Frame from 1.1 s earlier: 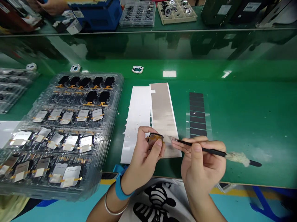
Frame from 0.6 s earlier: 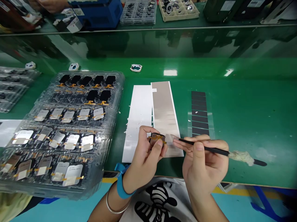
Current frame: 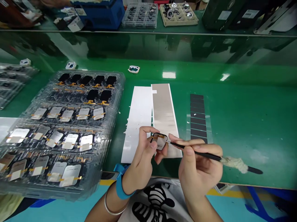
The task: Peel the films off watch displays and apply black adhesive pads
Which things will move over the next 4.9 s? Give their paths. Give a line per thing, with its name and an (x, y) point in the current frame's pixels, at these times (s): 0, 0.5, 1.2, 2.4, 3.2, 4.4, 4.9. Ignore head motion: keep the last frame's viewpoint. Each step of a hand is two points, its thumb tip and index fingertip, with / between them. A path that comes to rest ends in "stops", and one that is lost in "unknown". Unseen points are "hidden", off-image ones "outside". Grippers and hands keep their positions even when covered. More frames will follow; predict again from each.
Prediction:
small watch display: (160, 141) (160, 142) (159, 142) (188, 154) (177, 145) (161, 137) (160, 137)
black tweezers with wrapped handle: (215, 158) (211, 155) (210, 154) (236, 148) (247, 148) (216, 155) (214, 154)
left hand: (157, 136)/(158, 137) (158, 137)/(160, 138) (159, 138)/(157, 139) (191, 155)/(193, 154) (187, 140)/(190, 141) (164, 139)/(167, 116) (164, 140)/(166, 116)
right hand: (188, 145)/(196, 151) (187, 143)/(193, 148) (185, 144)/(192, 147) (209, 145)/(211, 146) (218, 142)/(226, 144) (178, 144)/(191, 145) (178, 142)/(190, 144)

